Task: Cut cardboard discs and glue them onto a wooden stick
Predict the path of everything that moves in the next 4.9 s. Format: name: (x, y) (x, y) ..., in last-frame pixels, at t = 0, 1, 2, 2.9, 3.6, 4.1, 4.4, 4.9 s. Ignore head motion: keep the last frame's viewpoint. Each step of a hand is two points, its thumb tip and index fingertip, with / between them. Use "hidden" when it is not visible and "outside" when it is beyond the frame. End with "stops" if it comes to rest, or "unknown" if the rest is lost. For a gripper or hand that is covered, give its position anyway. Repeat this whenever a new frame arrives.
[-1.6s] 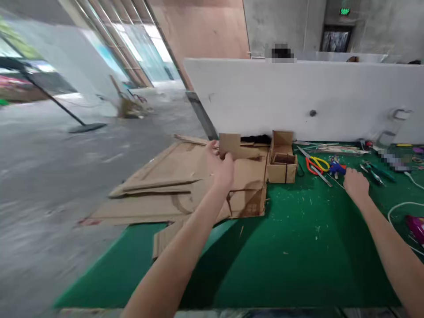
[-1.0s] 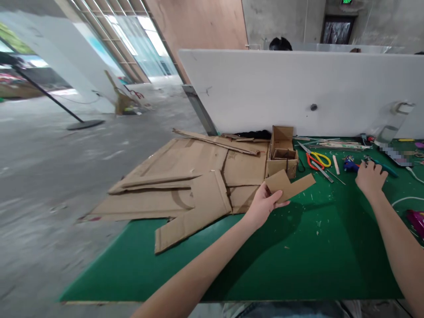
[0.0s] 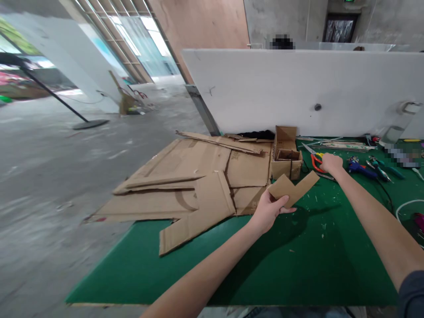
small brown cardboard piece: (293, 190) (269, 168) (285, 179) (287, 181) (289, 158) (288, 143) (288, 155) (283, 148)
orange and yellow scissors: (316, 158) (320, 194) (316, 199) (315, 201) (328, 187) (330, 186) (329, 185) (321, 182)
left hand: (291, 197)/(284, 186) (265, 176)/(261, 177) (280, 186)/(274, 181) (284, 191)/(278, 184) (281, 175)/(278, 163) (282, 137)/(285, 137) (282, 141)/(285, 141) (293, 154)/(287, 148)
right hand: (322, 167)/(325, 162) (315, 207)/(320, 199) (312, 209)/(319, 204) (307, 211)/(320, 210) (319, 195)/(322, 201) (320, 192)/(324, 199) (319, 190)/(320, 196) (310, 186)/(308, 185)

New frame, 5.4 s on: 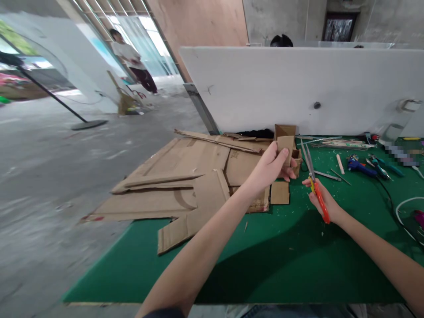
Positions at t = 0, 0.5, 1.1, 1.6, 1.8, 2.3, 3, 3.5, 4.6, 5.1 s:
small brown cardboard piece: (286, 148) (299, 160) (300, 162) (301, 162) (300, 161) stops
left hand: (292, 151)/(287, 157) (305, 164)/(298, 170) (303, 165)/(300, 170) (303, 166)/(296, 172) (301, 167)/(295, 171) (300, 167)/(295, 170) (298, 168)/(288, 171) (296, 174)/(289, 175) (299, 169)/(289, 176) (300, 168)/(289, 175)
right hand: (306, 192)/(304, 185) (307, 191)/(307, 192) (305, 191)/(309, 193) (305, 197)/(307, 192) (304, 195)/(307, 193) (308, 195)/(302, 190) (302, 194)/(306, 195) stops

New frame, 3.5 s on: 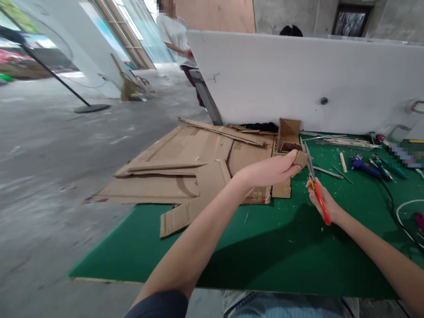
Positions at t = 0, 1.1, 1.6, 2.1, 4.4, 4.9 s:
small brown cardboard piece: (301, 159) (302, 160) (303, 157) (299, 162) (293, 160) (290, 157)
left hand: (301, 168)/(293, 169) (305, 163)/(294, 170) (306, 162)/(294, 168) (302, 167)/(291, 172) (301, 166)/(286, 171) (301, 159)/(282, 164)

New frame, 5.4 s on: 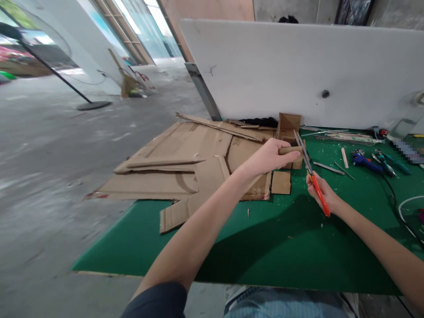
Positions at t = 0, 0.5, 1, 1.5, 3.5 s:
left hand: (302, 155)/(285, 162) (311, 158)/(295, 174) (306, 158)/(290, 172) (309, 153)/(297, 167) (302, 151)/(290, 167)

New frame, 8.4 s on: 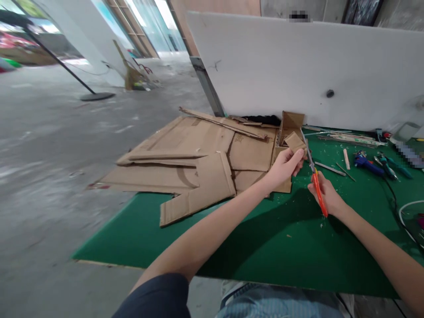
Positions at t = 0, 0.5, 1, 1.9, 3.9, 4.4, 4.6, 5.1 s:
small brown cardboard piece: (295, 143) (300, 142) (303, 141) (299, 138) (308, 141) stops

